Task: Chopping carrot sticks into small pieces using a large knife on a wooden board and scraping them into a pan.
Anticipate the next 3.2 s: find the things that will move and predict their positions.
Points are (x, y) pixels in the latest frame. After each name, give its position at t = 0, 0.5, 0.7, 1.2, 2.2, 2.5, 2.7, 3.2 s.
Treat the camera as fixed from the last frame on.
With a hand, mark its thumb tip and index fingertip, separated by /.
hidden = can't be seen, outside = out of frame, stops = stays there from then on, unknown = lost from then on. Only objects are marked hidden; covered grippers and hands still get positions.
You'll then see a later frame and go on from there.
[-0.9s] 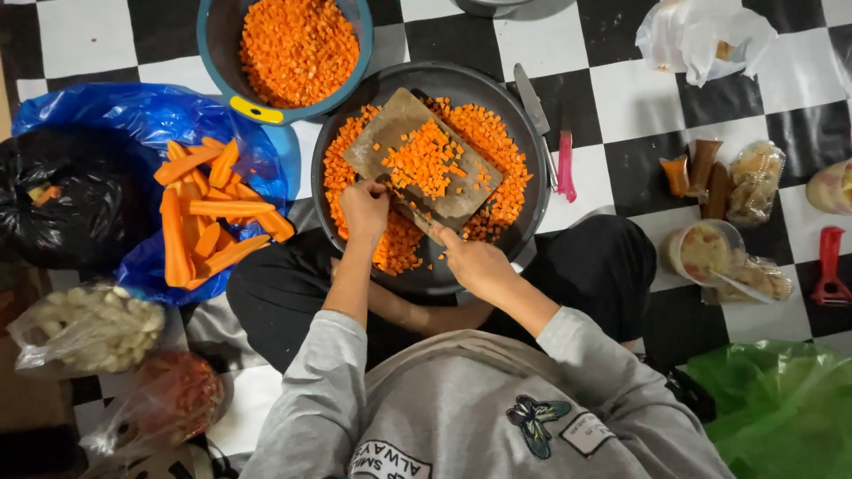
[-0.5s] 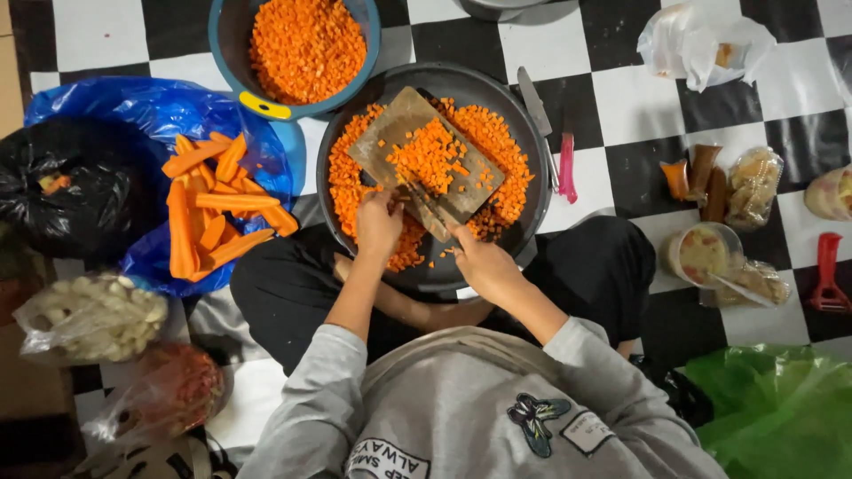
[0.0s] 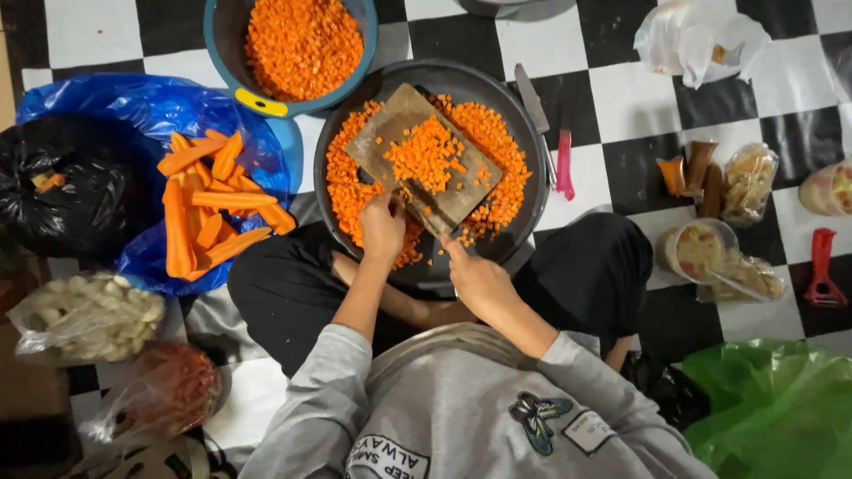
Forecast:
large dark-bladed knife: (438, 229) (487, 246) (505, 224) (486, 212) (479, 217) stops
left hand: (398, 206)/(400, 205) (397, 204)/(404, 196) (412, 168)/(419, 159) (456, 176)/(451, 177) (444, 179)/(445, 173) (442, 177)/(444, 179) (443, 178)/(445, 180) (447, 179)/(460, 160)
right hand: (457, 266)/(450, 248) (480, 289)/(486, 255) (493, 253)/(503, 248) (489, 259)/(494, 227) (482, 251)/(479, 232) (478, 255)/(475, 234) (478, 257)/(475, 235) (491, 266)/(487, 228)

